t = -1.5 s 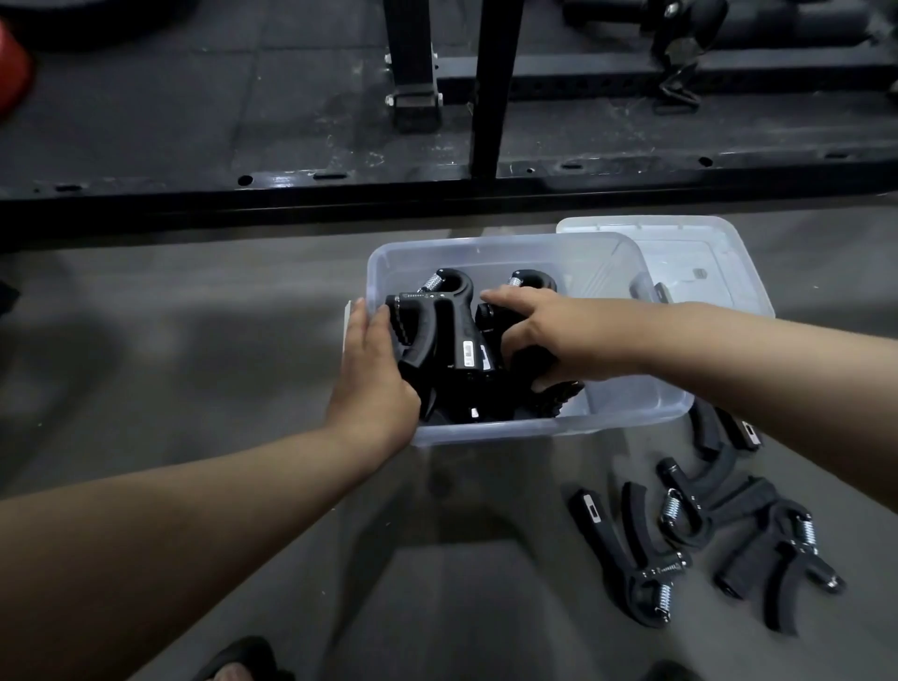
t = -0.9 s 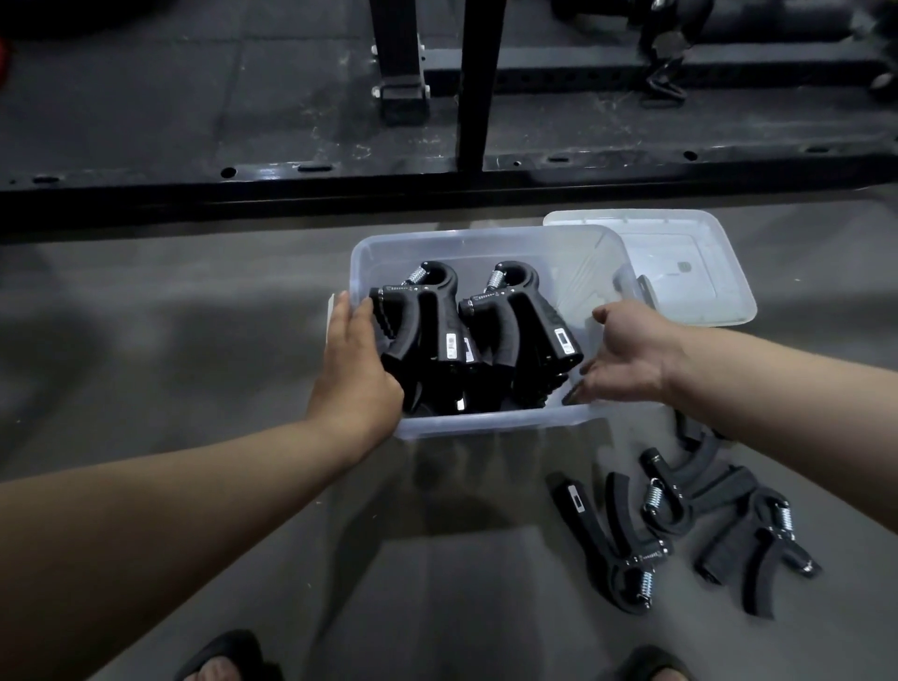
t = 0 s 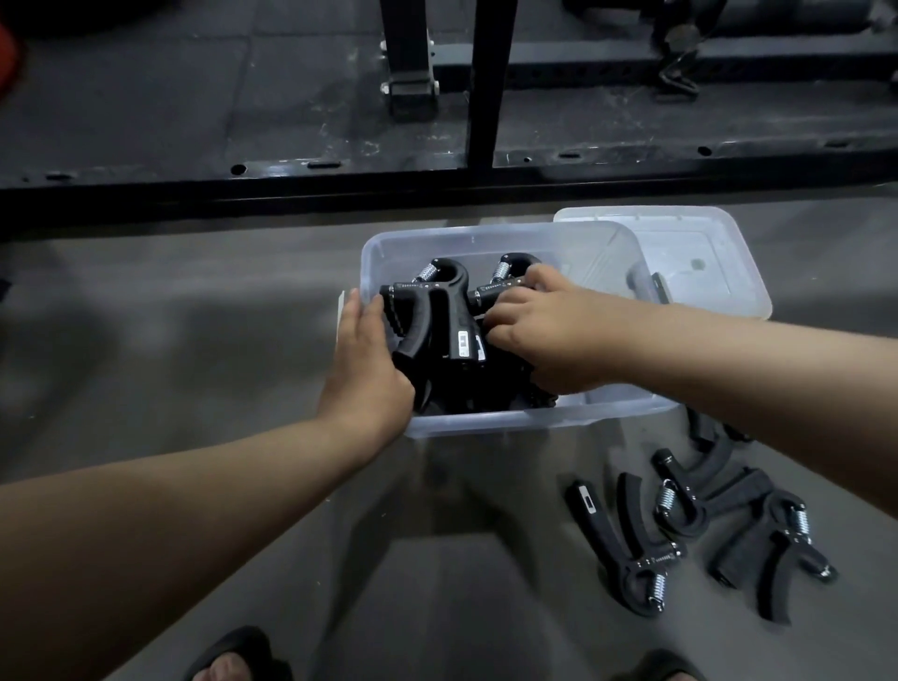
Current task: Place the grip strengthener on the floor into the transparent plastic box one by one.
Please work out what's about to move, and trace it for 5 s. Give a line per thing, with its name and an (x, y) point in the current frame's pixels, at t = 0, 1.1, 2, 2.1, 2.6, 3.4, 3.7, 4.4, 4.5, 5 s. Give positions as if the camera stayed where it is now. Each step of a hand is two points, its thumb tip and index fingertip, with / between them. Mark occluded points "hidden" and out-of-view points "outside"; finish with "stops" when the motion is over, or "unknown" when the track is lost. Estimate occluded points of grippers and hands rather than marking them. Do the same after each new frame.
transparent plastic box: (514, 327) (516, 325) (514, 326) (513, 325) (511, 326) (513, 326) (503, 332) (485, 359) stops
black grip strengthener: (627, 545) (627, 545) (627, 545) (627, 545) (627, 545) (627, 545) (627, 545) (627, 545) (628, 574) (551, 514)
black grip strengthener: (514, 292) (524, 294) (530, 307) (528, 307) (522, 334) stops
left hand: (377, 365)/(374, 286) (403, 364)/(398, 314) (403, 367)/(398, 314) (403, 366)/(397, 315) (399, 367)/(398, 316) (375, 358)/(391, 309) (401, 377)/(388, 292) (347, 405)/(365, 331) (346, 402)/(362, 323) (359, 396)/(364, 318)
right hand: (539, 374)/(517, 359) (451, 369)/(494, 335) (551, 306)/(543, 325) (547, 304)/(542, 324) (564, 340)/(546, 348) (586, 278)/(572, 306) (677, 319)/(658, 312) (570, 550)/(584, 476) (581, 535)/(580, 474) (536, 536)/(602, 494)

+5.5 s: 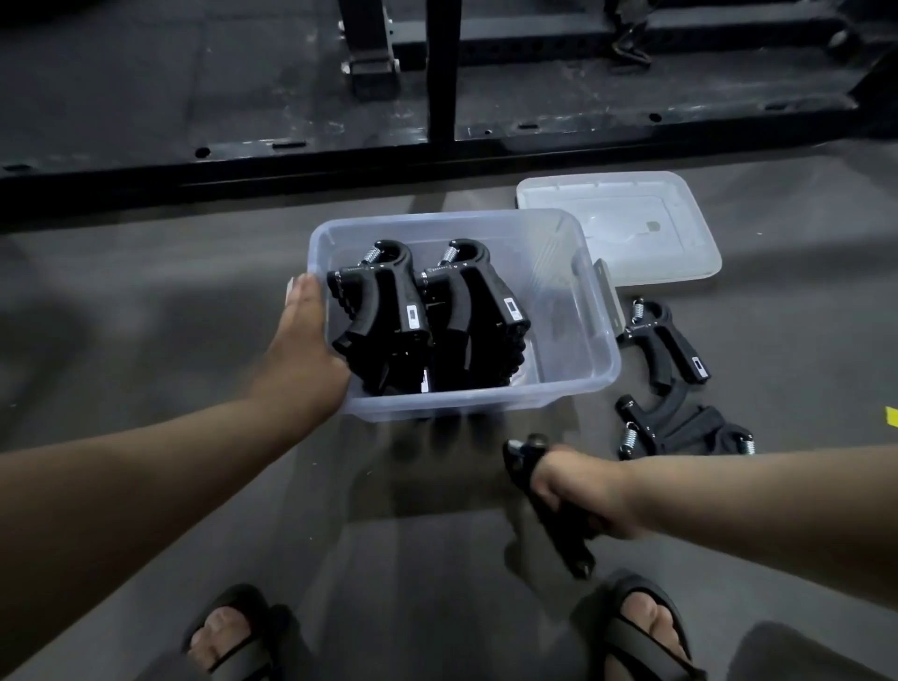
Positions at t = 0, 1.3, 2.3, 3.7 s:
black grip strengthener: (547, 503) (531, 358) (519, 352) hidden
black grip strengthener: (661, 341) hidden hidden (648, 324)
right hand: (545, 512)/(533, 491) (523, 346)/(505, 346) (503, 315)/(486, 323) (628, 366)/(653, 339)

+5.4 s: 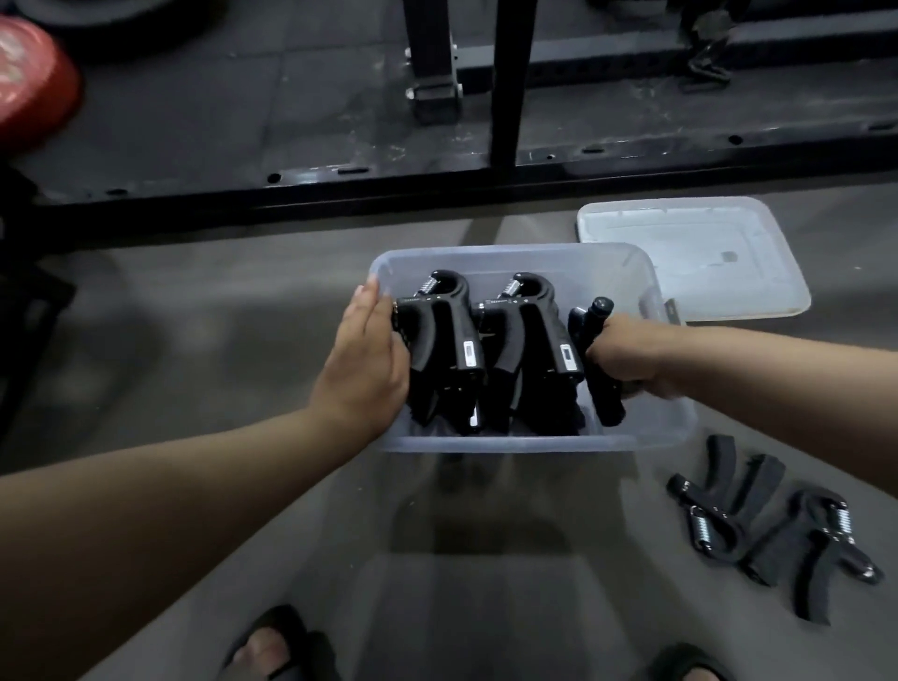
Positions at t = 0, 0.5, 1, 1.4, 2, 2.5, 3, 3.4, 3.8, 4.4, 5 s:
transparent plastic box: (525, 347) (515, 350) (524, 346) (518, 347) (517, 348) (510, 347) (496, 347) (504, 348) (505, 348) (510, 349) (515, 351)
black grip strengthener: (723, 501) (723, 501) (723, 501) (723, 501) (723, 501) (723, 501) (723, 501) (715, 498) (658, 473) (744, 436) (642, 391)

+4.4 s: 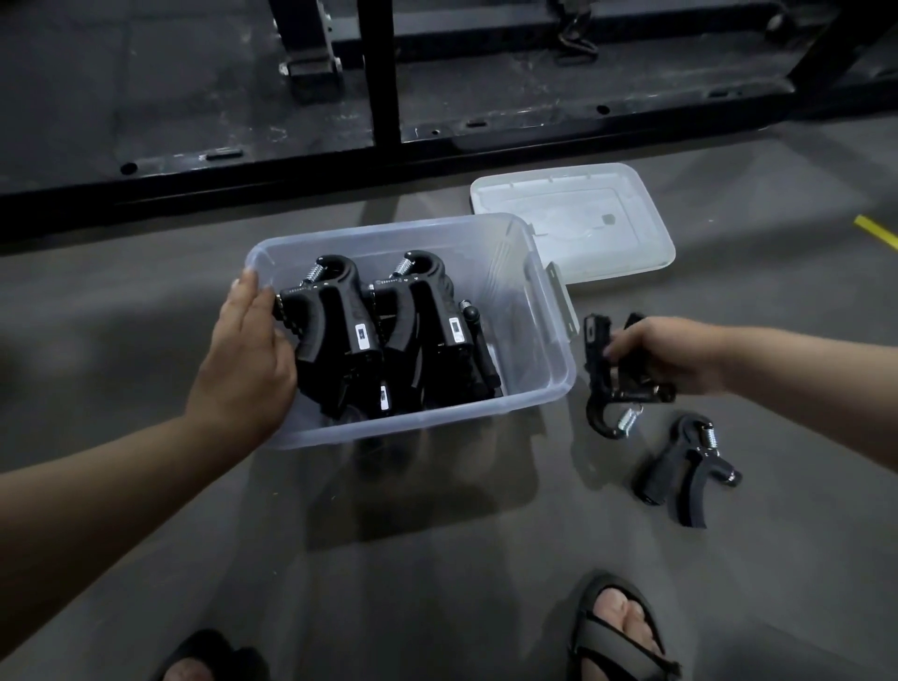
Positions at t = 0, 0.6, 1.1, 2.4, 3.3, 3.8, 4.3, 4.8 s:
black grip strengthener: (620, 379) (519, 352) (505, 319) (490, 348) (489, 349) (492, 357) (488, 355) (484, 368)
right hand: (605, 367)/(598, 359) (524, 358)/(500, 359) (532, 330)/(501, 336) (508, 386)/(502, 372) (483, 323)/(473, 306) (476, 350)/(472, 326) (472, 353)/(480, 311) (415, 295)/(410, 269)

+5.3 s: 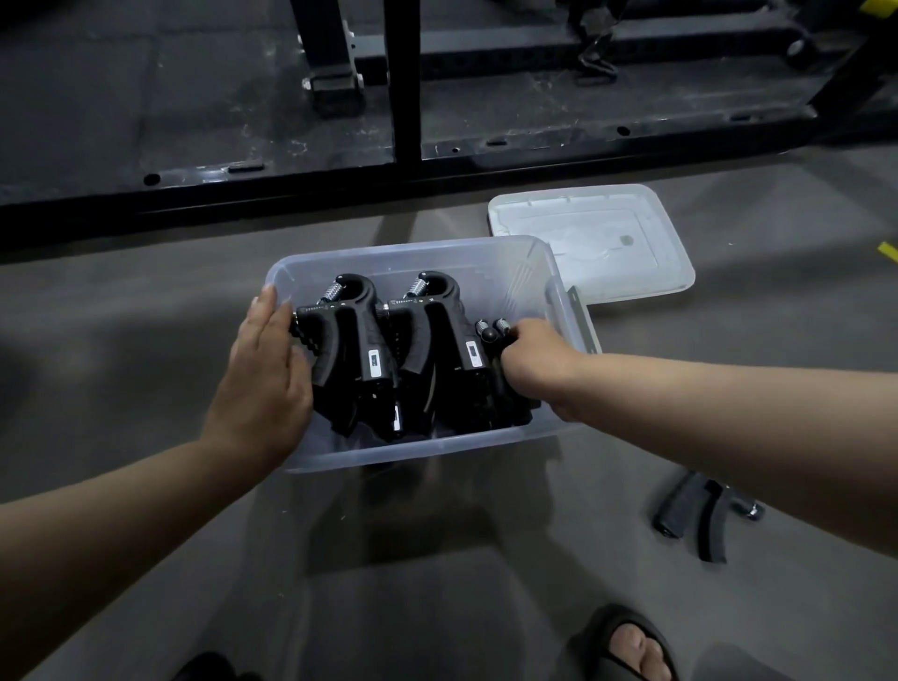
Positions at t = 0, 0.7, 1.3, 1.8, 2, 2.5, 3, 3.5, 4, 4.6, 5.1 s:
transparent plastic box: (427, 352) (426, 350) (412, 350) (412, 352) (446, 364) (489, 375) (509, 372) (501, 377) (500, 376) (500, 375) (466, 371)
black grip strengthener: (512, 368) (507, 371) (474, 345) stops
black grip strengthener: (707, 510) (707, 510) (707, 510) (695, 499) (670, 481) (675, 474) (767, 256) (613, 350) (568, 366) (571, 373) (446, 325)
left hand: (295, 344)/(288, 296) (295, 345)/(287, 297) (292, 342)/(290, 297) (283, 358)/(294, 314) (313, 369)/(321, 307) (357, 383)/(356, 315) (355, 372)/(345, 316) (356, 372)/(344, 312) (356, 373)/(344, 312) (351, 383)/(342, 312) (310, 384)/(301, 308)
right hand: (514, 357)/(494, 354) (511, 387)/(498, 395) (584, 333)/(552, 326) (665, 479)/(691, 447) (653, 460)/(677, 409) (637, 457)/(693, 458) (786, 245)/(801, 248) (610, 343)/(614, 312) (574, 379)/(566, 354) (592, 352)/(572, 320) (583, 336)/(569, 289)

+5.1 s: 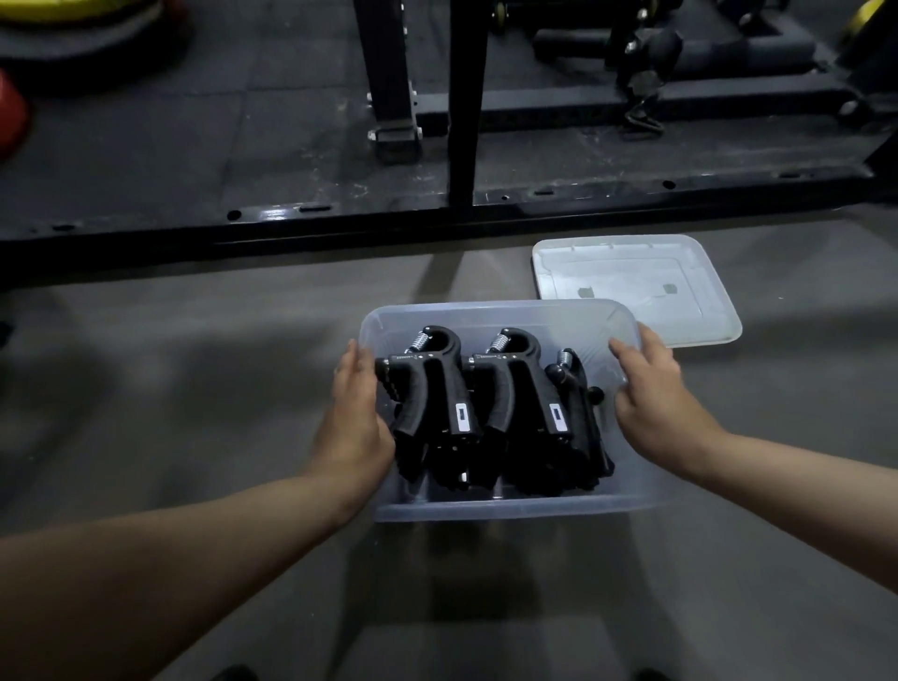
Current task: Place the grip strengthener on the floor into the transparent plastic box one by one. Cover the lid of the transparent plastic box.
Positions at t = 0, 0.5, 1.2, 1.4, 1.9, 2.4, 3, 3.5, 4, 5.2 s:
transparent plastic box: (508, 409) (416, 362) (420, 365) (415, 367) (412, 370) (408, 369) (423, 364) (414, 374) (365, 416) (430, 400)
translucent white box lid: (636, 289) (636, 289) (636, 289) (635, 293) (629, 361) (616, 339) (682, 221) (484, 297) (427, 358) (426, 375)
left hand: (361, 409)/(359, 338) (283, 353)/(274, 307) (304, 346)/(297, 316) (302, 348)/(293, 315) (302, 348)/(291, 316) (303, 347)/(293, 316) (299, 350)/(292, 314) (284, 345)/(285, 298) (234, 335)/(249, 306) (257, 399)/(258, 386)
right hand: (625, 382)/(613, 335) (535, 337)/(516, 285) (567, 344)/(576, 331) (578, 358)/(587, 354) (657, 353)/(725, 359) (638, 333)/(727, 318) (721, 158)/(786, 161) (590, 295)/(598, 295) (534, 392)/(534, 384) (555, 359)/(541, 342)

